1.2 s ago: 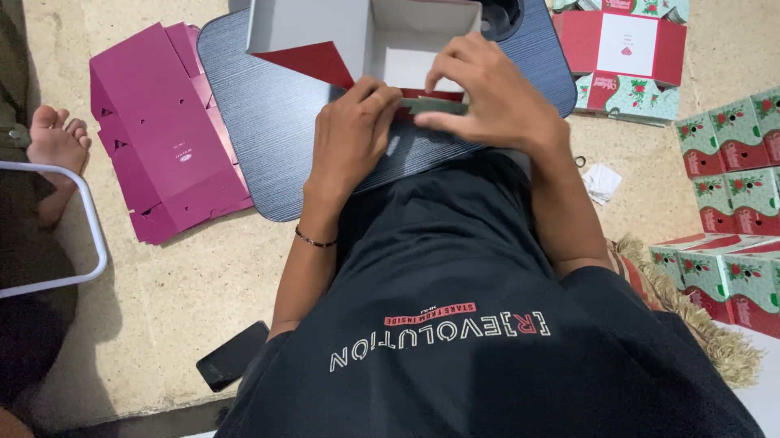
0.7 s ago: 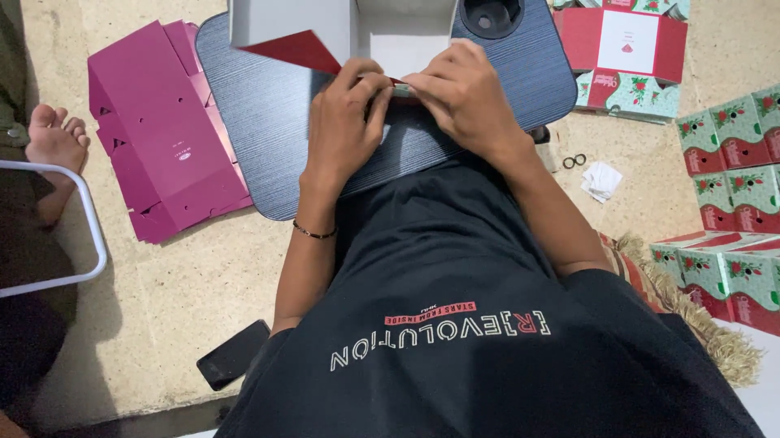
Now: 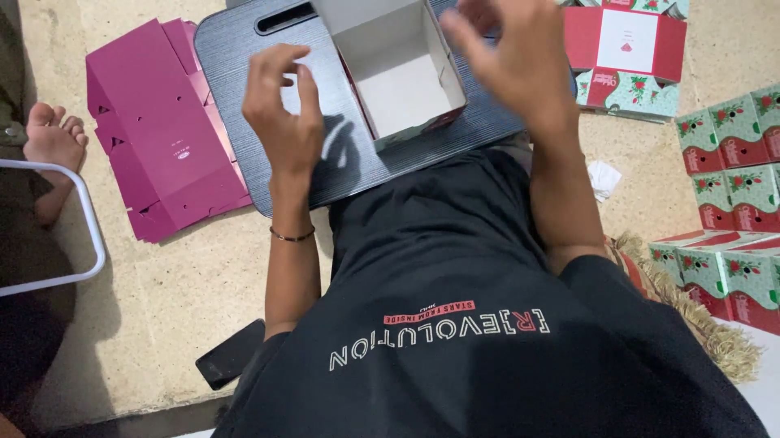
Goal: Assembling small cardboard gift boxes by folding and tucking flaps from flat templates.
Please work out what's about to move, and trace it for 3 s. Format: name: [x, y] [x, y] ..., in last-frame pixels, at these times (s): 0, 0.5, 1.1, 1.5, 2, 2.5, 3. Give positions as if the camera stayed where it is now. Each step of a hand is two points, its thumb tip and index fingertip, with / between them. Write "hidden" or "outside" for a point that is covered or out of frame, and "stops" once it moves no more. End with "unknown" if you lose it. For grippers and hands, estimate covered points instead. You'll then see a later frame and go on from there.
red and green floral gift box: [400, 75] [382, 87] [395, 97] [392, 96] [392, 91] [391, 78] [391, 77]
left hand: [303, 66]/[309, 52] [301, 36]/[278, 55] [327, 103]/[307, 126] [339, 103]/[316, 132] [348, 138]/[321, 101] [349, 124]/[353, 117] [353, 129]/[357, 122]
right hand: [445, 19]/[461, 22] outside/[505, 12] [446, 88]/[477, 103] [447, 99]/[466, 109] [455, 123]/[470, 83] [444, 108]/[443, 100] [444, 116]/[444, 113]

